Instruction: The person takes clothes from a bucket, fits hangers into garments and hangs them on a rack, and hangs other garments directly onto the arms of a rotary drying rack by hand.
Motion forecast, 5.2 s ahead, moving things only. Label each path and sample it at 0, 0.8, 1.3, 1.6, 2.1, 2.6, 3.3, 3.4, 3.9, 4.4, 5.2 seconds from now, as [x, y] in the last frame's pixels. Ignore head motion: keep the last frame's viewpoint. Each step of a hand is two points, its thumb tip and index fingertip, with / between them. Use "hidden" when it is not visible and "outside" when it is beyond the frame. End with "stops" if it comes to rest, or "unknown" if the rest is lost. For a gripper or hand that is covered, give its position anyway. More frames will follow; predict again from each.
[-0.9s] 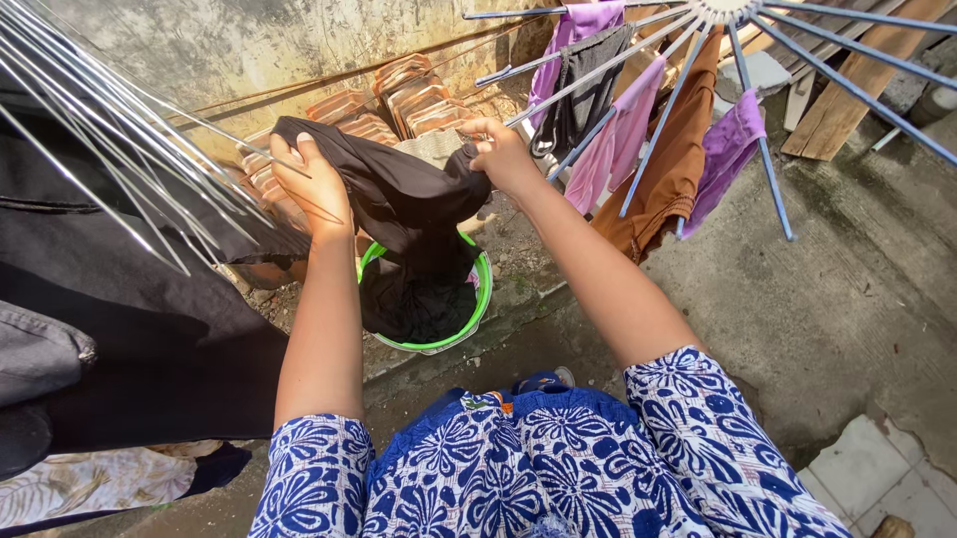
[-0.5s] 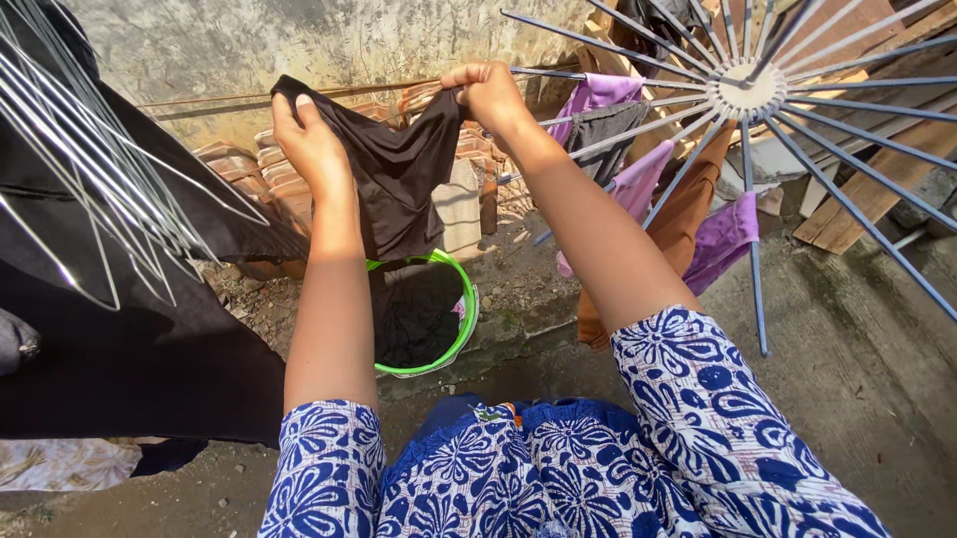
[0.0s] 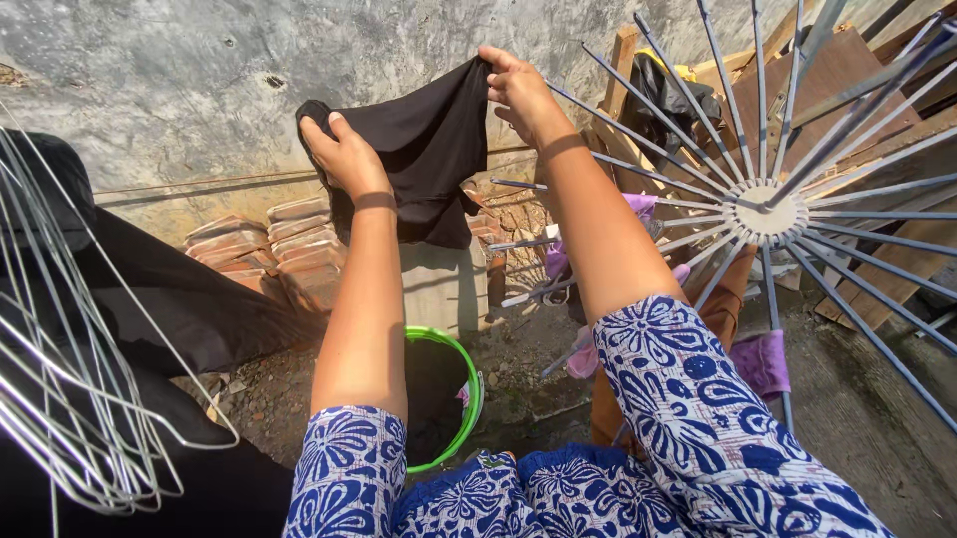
small black garment: [411, 152] [513, 112] [561, 121] [601, 131] [621, 155] [608, 168] [608, 179] [611, 182] [620, 174] hidden hidden
left hand: [330, 114]/[306, 112] [436, 57]/[431, 50] [478, 53]/[482, 59] [523, 64]/[528, 69] [570, 86]/[561, 94] [558, 112]/[568, 91] [562, 152]/[564, 145] [568, 151]/[566, 145] [607, 200]/[614, 148] [477, 376]/[476, 338] [377, 434]/[376, 418]
right hand: [491, 81]/[479, 47] [608, 75]/[606, 58] [694, 101]/[687, 89] [740, 134]/[736, 117] [739, 165]/[736, 142] [714, 154]/[715, 136] [700, 167]/[694, 166] [706, 165]/[702, 164] [622, 200]/[660, 159] [479, 359]/[488, 314] [415, 428]/[418, 403]

